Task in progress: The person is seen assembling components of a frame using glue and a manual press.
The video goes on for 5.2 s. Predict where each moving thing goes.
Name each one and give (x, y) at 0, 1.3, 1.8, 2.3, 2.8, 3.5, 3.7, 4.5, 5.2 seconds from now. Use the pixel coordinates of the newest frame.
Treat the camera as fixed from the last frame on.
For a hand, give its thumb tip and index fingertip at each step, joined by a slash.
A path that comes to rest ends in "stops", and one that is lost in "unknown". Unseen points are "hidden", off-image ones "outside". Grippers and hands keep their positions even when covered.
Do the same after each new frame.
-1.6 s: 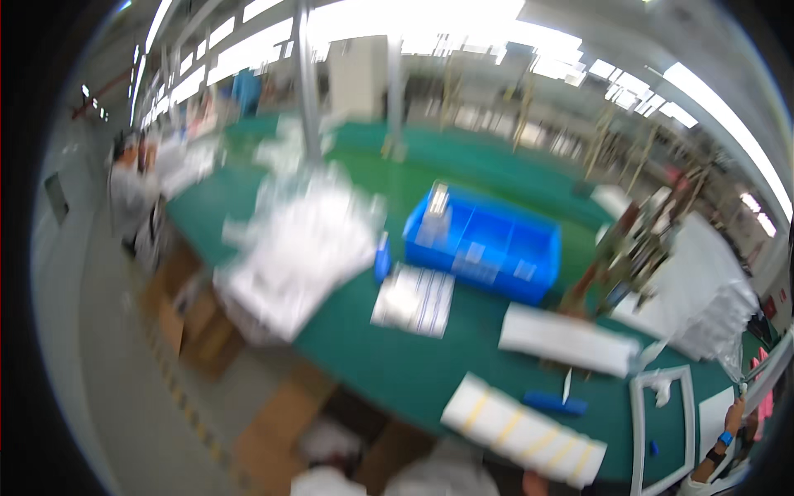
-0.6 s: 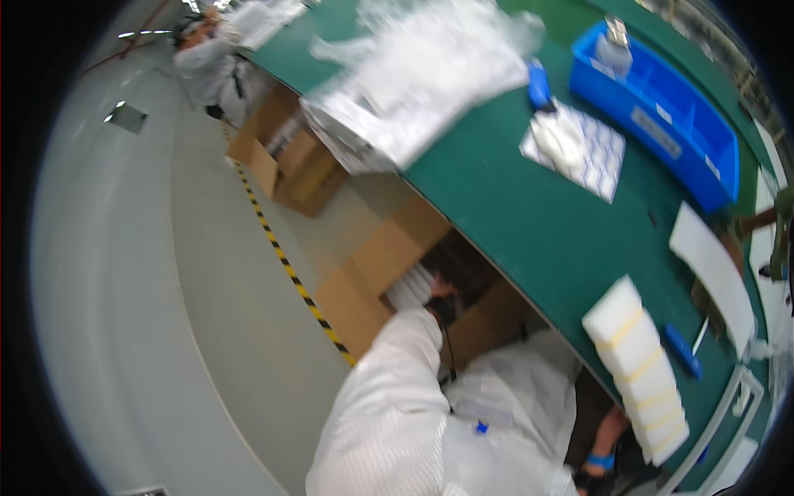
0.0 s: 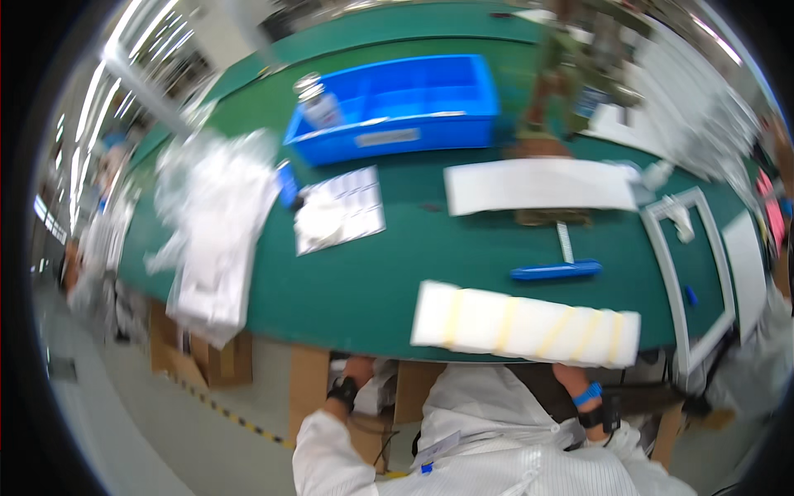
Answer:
white rectangular plastic frame: hidden (293, 438) (527, 382) (528, 413) (521, 407) (522, 393) (532, 383) (629, 341) (762, 226)
clear plastic bag: hidden (303, 443) (492, 345) (498, 400) (490, 397) (142, 181) (209, 124) (230, 169) (222, 172)
left hand: (371, 369)/(376, 352) outside/(144, 481) (343, 393)/(341, 361) (362, 377)/(360, 347) (350, 388)/(343, 359) (114, 262)/(108, 265) (179, 193)/(160, 179) (178, 211)/(174, 183) (486, 342)/(478, 185)
right hand: (548, 355)/(551, 338) (623, 367)/(628, 344) (628, 416)/(620, 387) (652, 391)/(632, 383) (617, 371)/(589, 372) (626, 391)/(575, 402) (629, 392)/(579, 398) (709, 367)/(665, 386) unknown

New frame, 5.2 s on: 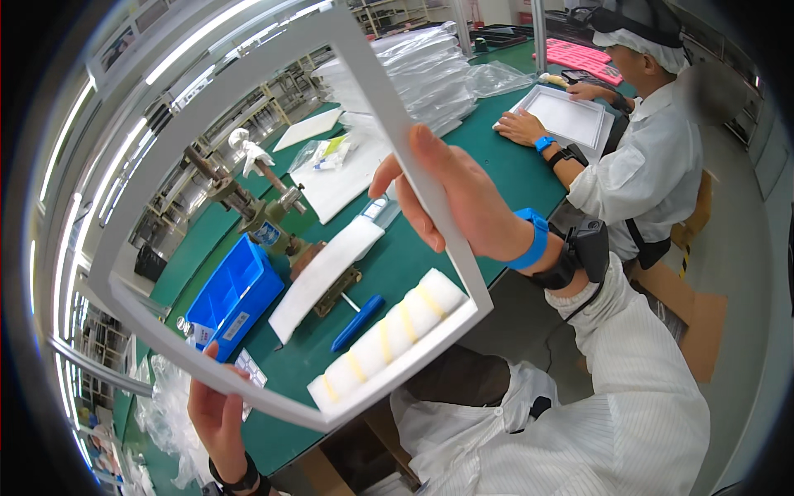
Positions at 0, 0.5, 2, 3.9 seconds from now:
white rectangular plastic frame: (285, 223) (374, 316) (383, 322) (378, 325)
blue handheld tool: (357, 322) (357, 322) (357, 322) (330, 313)
left hand: (234, 392)/(210, 346) (279, 377)/(271, 357) (361, 432)/(332, 392) (276, 331)/(275, 321)
right hand: (428, 121)/(378, 199) (453, 251)/(426, 225) (442, 274)/(434, 276) (326, 314)/(337, 317)

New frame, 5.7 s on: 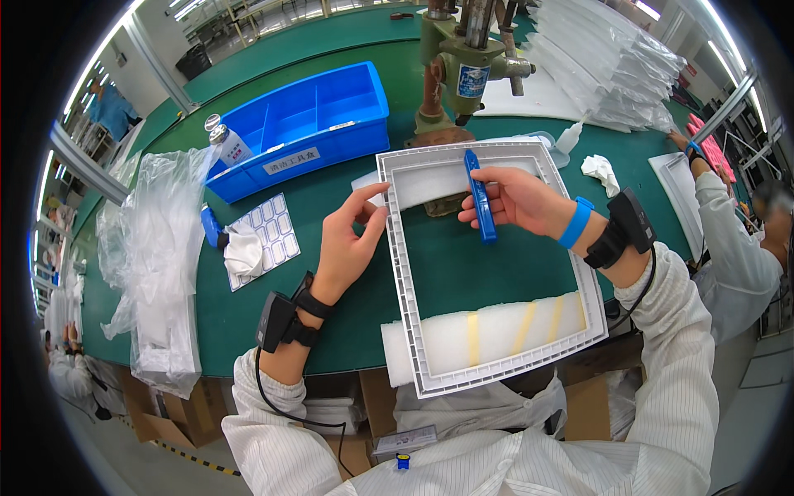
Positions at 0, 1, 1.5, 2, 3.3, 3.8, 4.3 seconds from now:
blue handheld tool: (479, 196) (479, 211) (466, 205) (477, 219) (553, 110) (533, 155) (538, 158)
left hand: (384, 213)/(386, 187) (388, 207)/(390, 191) (388, 205)/(393, 191) (380, 210)/(391, 193) (478, 141)/(493, 112) (475, 168)/(468, 154) (477, 176)/(474, 160)
right hand: (475, 171)/(470, 190) (485, 228)/(498, 227) (477, 216)/(488, 205) (485, 223)/(488, 204) (539, 128)/(536, 99) (534, 177)/(521, 146) (538, 178)/(523, 151)

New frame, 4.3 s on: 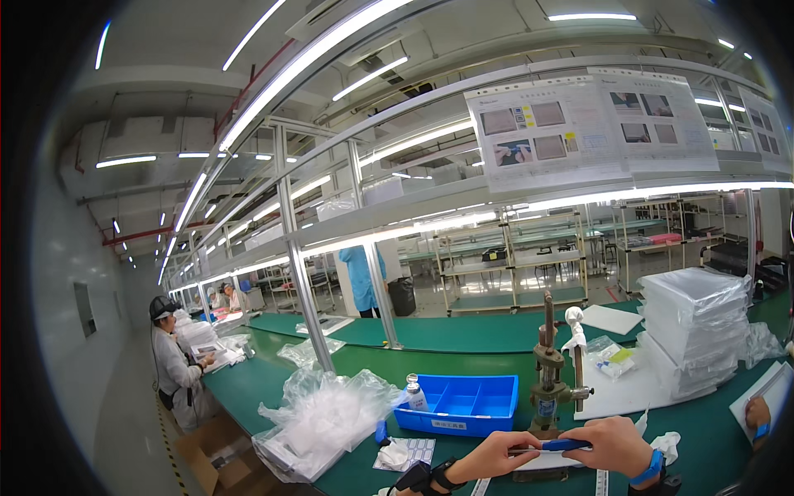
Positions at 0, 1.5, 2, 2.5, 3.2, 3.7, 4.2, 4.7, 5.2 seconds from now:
blue handheld tool: (568, 445) (563, 450) (563, 457) (567, 457) (574, 464) (570, 448) (555, 449) stops
left hand: (537, 454)/(540, 445) (535, 457)/(544, 443) (536, 459)/(544, 449) (536, 464)/(539, 457) (538, 471)/(537, 467) (534, 439)/(537, 433) (520, 446)/(521, 438) (521, 451)/(523, 441) (518, 455)/(520, 443)
right hand: (568, 456)/(566, 441) (546, 461)/(546, 446) (560, 463)/(553, 453) (563, 463)/(555, 452) (563, 469)/(557, 461) (561, 465)/(564, 457) (549, 462)/(560, 454) (549, 463)/(567, 458) (550, 462)/(571, 460)

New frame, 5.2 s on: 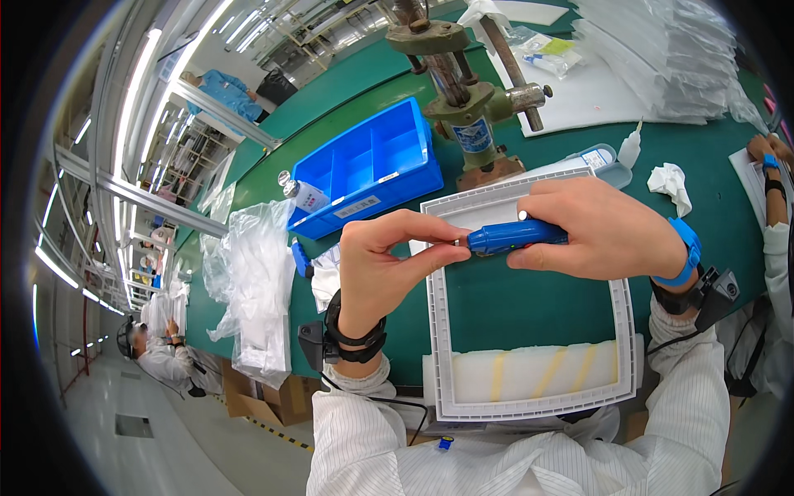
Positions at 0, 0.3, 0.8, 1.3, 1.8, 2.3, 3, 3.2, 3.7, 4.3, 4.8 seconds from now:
blue handheld tool: (519, 236) (519, 234) (564, 150) (581, 139) (579, 142) (567, 156) (538, 255) (545, 221) (541, 193) (533, 209) (537, 235)
left hand: (458, 254)/(451, 233) (460, 249)/(453, 231) (477, 181)/(476, 178) (503, 175)/(496, 172) (492, 196)/(493, 188) (495, 203)/(499, 187) (520, 253)/(530, 237) (515, 242)/(515, 224) (480, 229)/(487, 211) (484, 242)/(486, 230) (476, 251)/(481, 242)
right hand: (520, 260)/(554, 239) (525, 254)/(556, 233) (569, 187)/(584, 179) (588, 179)/(588, 171) (587, 183)/(581, 170) (574, 207)/(569, 203) (545, 293)/(518, 257) (552, 266)/(530, 235) (525, 224)/(522, 204) (531, 234)/(514, 209) (532, 257)/(526, 237)

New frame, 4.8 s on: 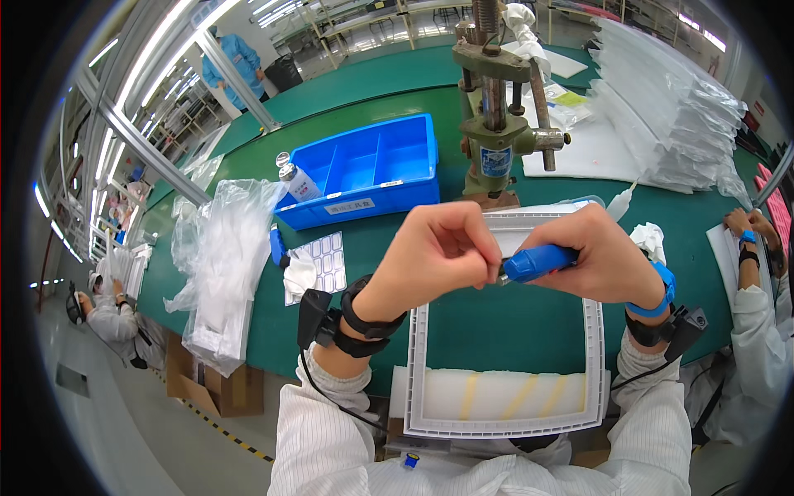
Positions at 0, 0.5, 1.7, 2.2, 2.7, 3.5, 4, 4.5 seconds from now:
blue handheld tool: (541, 260) (544, 232) (580, 219) (577, 207) (568, 221) (533, 233) (515, 242) (512, 246)
left hand: (485, 265)/(492, 257) (490, 255)/(502, 238) (509, 252)/(503, 241) (503, 240)/(504, 228) (507, 255)/(501, 244) (475, 229)/(486, 209) (448, 233)/(460, 211) (461, 246)/(469, 226)
right hand: (533, 280)/(531, 261) (535, 257)/(526, 229) (554, 242)/(555, 226) (557, 234)/(554, 203) (550, 245)/(550, 223) (525, 261)/(514, 235) (520, 256)/(519, 255) (514, 265)/(526, 252)

